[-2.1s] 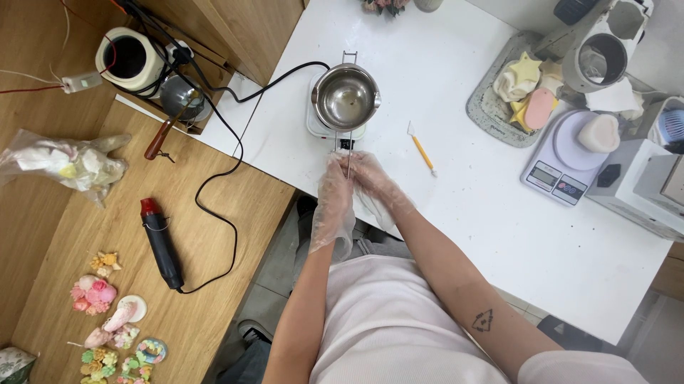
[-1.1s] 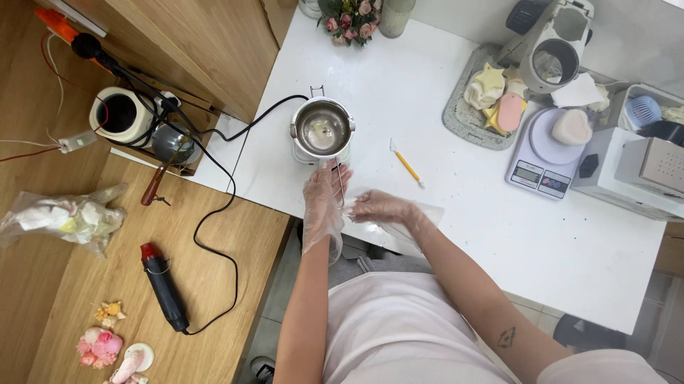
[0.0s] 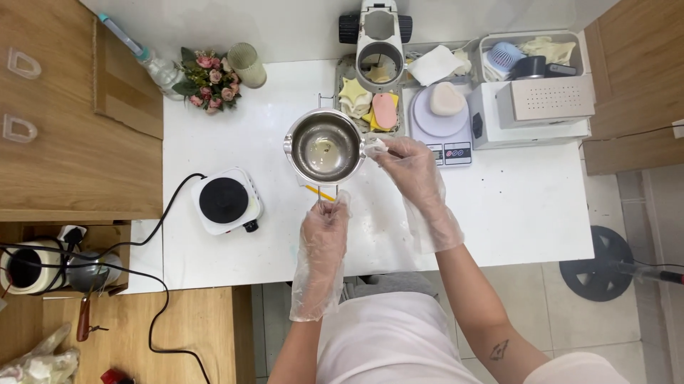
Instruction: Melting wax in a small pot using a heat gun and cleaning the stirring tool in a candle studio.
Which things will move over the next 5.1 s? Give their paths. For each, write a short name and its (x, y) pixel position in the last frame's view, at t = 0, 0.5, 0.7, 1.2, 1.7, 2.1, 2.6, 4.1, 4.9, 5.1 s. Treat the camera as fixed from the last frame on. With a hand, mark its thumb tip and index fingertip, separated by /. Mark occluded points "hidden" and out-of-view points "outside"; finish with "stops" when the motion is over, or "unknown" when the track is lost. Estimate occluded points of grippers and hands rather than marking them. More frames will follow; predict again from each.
small steel melting pot: (325, 147) (385, 127) (416, 120) (408, 27) (379, 30) (365, 42) (366, 51) (305, 93) stops
yellow stirring tool: (321, 193) (321, 193) (321, 193) (321, 193) (321, 193) (321, 193) (321, 193) (303, 229) (267, 238) (271, 237)
crumpled white tissue: (374, 146) (414, 127) (442, 110) (492, 132) (508, 147) (507, 152) (510, 153) (298, 233) (265, 224) (264, 229)
left hand: (344, 203)/(343, 217) (384, 197)/(381, 215) (401, 194)/(398, 213) (422, 83)/(434, 95) (446, 15)/(451, 10) (432, 2)/outside outside (270, 241)/(279, 235) (237, 258)/(222, 235) (239, 261)/(229, 235)
right hand: (374, 152)/(375, 144) (406, 130)/(412, 123) (433, 115)/(438, 106) (489, 134)/(489, 126) (502, 148)/(502, 141) (502, 154)/(503, 149) (505, 156)/(506, 152) (288, 242)/(292, 238) (259, 228)/(259, 213) (260, 235)/(256, 222)

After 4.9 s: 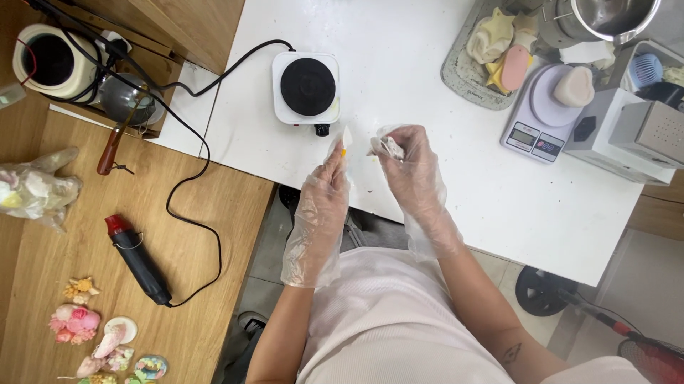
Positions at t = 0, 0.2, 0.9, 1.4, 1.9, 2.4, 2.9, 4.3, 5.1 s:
yellow stirring tool: (342, 158) (347, 159) (358, 165) (358, 167) (355, 171) (357, 184) (354, 187) (596, 18) hidden
crumpled white tissue: (387, 147) (385, 151) (377, 145) (390, 141) (406, 136) (406, 140) (402, 140) hidden (381, 154)
left hand: (343, 170)/(339, 138) (346, 174)/(347, 142) (354, 180)/(358, 149) (357, 182)/(361, 154) (356, 173)/(366, 165) (352, 180)/(373, 174) (351, 187)/(367, 179) (433, 230)/(408, 212) outside
right hand: (377, 148)/(387, 133) (373, 156)/(382, 140) (374, 139)/(387, 144) (376, 136)/(390, 147) (385, 135)/(399, 143) (382, 138)/(396, 148) (386, 144)/(396, 149) (636, 29)/(637, 29) (386, 156)/(387, 133)

